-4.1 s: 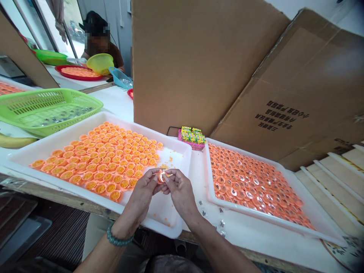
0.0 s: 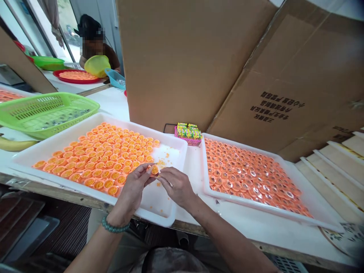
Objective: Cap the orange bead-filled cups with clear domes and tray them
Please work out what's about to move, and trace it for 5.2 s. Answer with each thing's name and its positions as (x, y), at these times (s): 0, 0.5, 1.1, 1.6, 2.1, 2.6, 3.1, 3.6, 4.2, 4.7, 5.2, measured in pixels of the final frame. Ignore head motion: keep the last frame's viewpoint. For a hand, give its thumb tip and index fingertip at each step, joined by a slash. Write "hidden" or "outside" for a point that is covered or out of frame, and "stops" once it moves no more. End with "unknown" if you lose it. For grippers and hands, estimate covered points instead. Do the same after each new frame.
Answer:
orange bead-filled cup: (154, 171) (155, 171) (160, 175) (157, 178) (159, 179) (160, 181) (159, 180) (159, 179) (158, 178) (157, 176) (157, 175)
clear plastic dome: hidden hidden hidden (197, 197) (198, 200) (176, 177) (167, 174) (167, 175) (166, 172) (170, 174) (171, 178)
thin white stick: (156, 165) (162, 176) (169, 183) hidden hidden hidden hidden hidden hidden hidden hidden
left hand: (154, 168)/(155, 165) (155, 170)/(156, 166) (156, 171)/(159, 169) (161, 173)/(160, 173) (162, 174)/(161, 174) (165, 176)/(165, 173) (163, 176)/(165, 172) (163, 176)/(164, 171) (163, 175)/(163, 170) (162, 175)/(161, 167) (161, 175)/(161, 167)
right hand: (160, 177)/(155, 172) (168, 180)/(162, 176) (171, 186)/(167, 184) (202, 201)/(198, 201) (195, 195)/(191, 194) (180, 176)/(177, 166) (166, 172)/(165, 169) (167, 173)/(170, 170) (166, 175)/(164, 169) (172, 173)/(170, 167) (171, 172)/(171, 166)

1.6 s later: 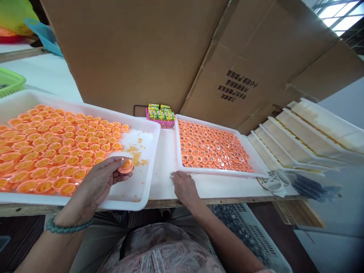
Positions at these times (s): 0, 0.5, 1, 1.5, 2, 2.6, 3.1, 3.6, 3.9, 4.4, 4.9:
clear plastic dome: (172, 176) (173, 178) (146, 161) (137, 159) (137, 160) (136, 158) (140, 159) (140, 162) (138, 162) (139, 160) (134, 165)
left hand: (129, 159)/(129, 160) (129, 160)/(130, 160) (133, 162)/(135, 159) (131, 162)/(134, 158) (131, 162)/(134, 157) (130, 161)/(132, 156) (129, 161)/(130, 154) stops
right hand: (177, 178)/(173, 179) (170, 175)/(167, 174) (150, 159)/(148, 150) (135, 158)/(135, 155) (136, 158)/(140, 155) (136, 161)/(132, 155) (142, 157)/(140, 152) (140, 157)/(141, 150) (141, 156)/(140, 152) (140, 156)/(139, 151) (135, 161)/(136, 157)

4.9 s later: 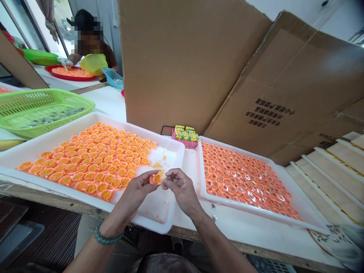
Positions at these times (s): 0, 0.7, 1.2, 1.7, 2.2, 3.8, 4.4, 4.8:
orange bead-filled cup: (156, 179) (156, 182) (156, 181) (156, 182) (155, 184) (269, 186) (298, 205) hidden
clear plastic dome: (164, 184) (157, 181) (156, 180) (157, 181) (156, 183) (270, 185) (299, 204) hidden
left hand: (159, 183)/(159, 171) (162, 185)/(166, 178) (163, 183)/(162, 179) (162, 182)/(161, 180) (162, 184)/(160, 181) unknown
right hand: (165, 180)/(166, 176) (161, 180)/(157, 176) (161, 177)/(159, 177) (163, 178)/(160, 178) (159, 189)/(155, 178) (273, 186)/(264, 188) (305, 200)/(311, 205) (285, 180)/(283, 179)

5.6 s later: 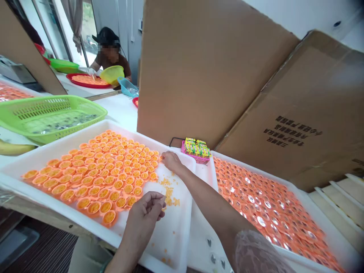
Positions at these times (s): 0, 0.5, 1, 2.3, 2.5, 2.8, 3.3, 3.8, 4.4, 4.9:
orange bead-filled cup: (161, 158) (162, 179) (155, 195) (160, 200) (160, 200) (160, 202) (162, 204) (163, 207) (162, 201) (161, 200)
clear plastic dome: hidden hidden hidden hidden hidden hidden (207, 246) (207, 230) (176, 206) (162, 200)
thin white stick: hidden hidden (157, 188) (163, 194) (171, 186) (184, 192) (163, 199) (163, 201) hidden hidden
left hand: (164, 197)/(164, 199) (150, 187)/(150, 182) (153, 191)/(157, 190) (160, 196)/(163, 196) (162, 196)/(162, 196) (170, 201)/(164, 198) (171, 206)/(166, 193) (172, 205)/(167, 201) (163, 199)/(163, 196) (162, 196)/(162, 194)
right hand: (163, 160)/(162, 161) (168, 183)/(165, 186) (169, 199)/(167, 201) (164, 195)/(159, 196) (172, 188)/(168, 188) (184, 193)/(181, 192) (211, 251)/(209, 251) (207, 231)/(211, 234) (179, 204)/(177, 200) (162, 197)/(159, 193)

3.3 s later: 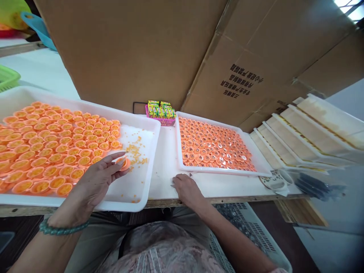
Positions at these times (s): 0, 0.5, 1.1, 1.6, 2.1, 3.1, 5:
orange bead-filled cup: (123, 164) (123, 166) (119, 161) (115, 160) (113, 160) (162, 154) hidden
clear plastic dome: (173, 184) (168, 172) (132, 160) (116, 158) (114, 159) (162, 153) hidden
left hand: (127, 161)/(125, 153) (126, 160)/(125, 159) (118, 158)/(120, 156) (114, 155)/(116, 154) (111, 152)/(115, 154) unknown
right hand: (176, 185)/(175, 186) (168, 173)/(171, 174) (133, 157)/(133, 155) (115, 155)/(112, 153) (116, 156)/(111, 153) (160, 157)/(162, 152) (214, 134)/(210, 133)

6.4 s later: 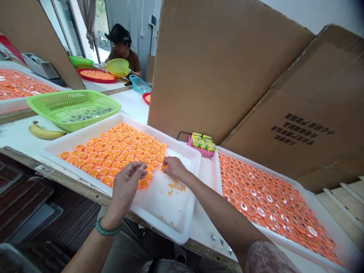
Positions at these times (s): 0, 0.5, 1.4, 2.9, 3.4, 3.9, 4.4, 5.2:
orange bead-filled cup: (164, 166) (166, 181) (168, 185) (165, 181) (168, 183) stops
clear plastic dome: hidden hidden hidden hidden (204, 223) (203, 213) (201, 202) (187, 190)
left hand: (146, 165)/(145, 165) (157, 169)/(157, 170) (171, 181)/(174, 182) (166, 177)/(168, 176) (169, 178)/(170, 176) (169, 177)/(170, 177) (171, 179)/(171, 177) (172, 179)/(172, 178)
right hand: (165, 170)/(164, 168) (168, 185)/(164, 176) (175, 189)/(169, 186) (224, 210)/(219, 210) (204, 226)/(205, 228) (203, 223)/(200, 223) (201, 198)/(201, 190) (186, 188)/(188, 183)

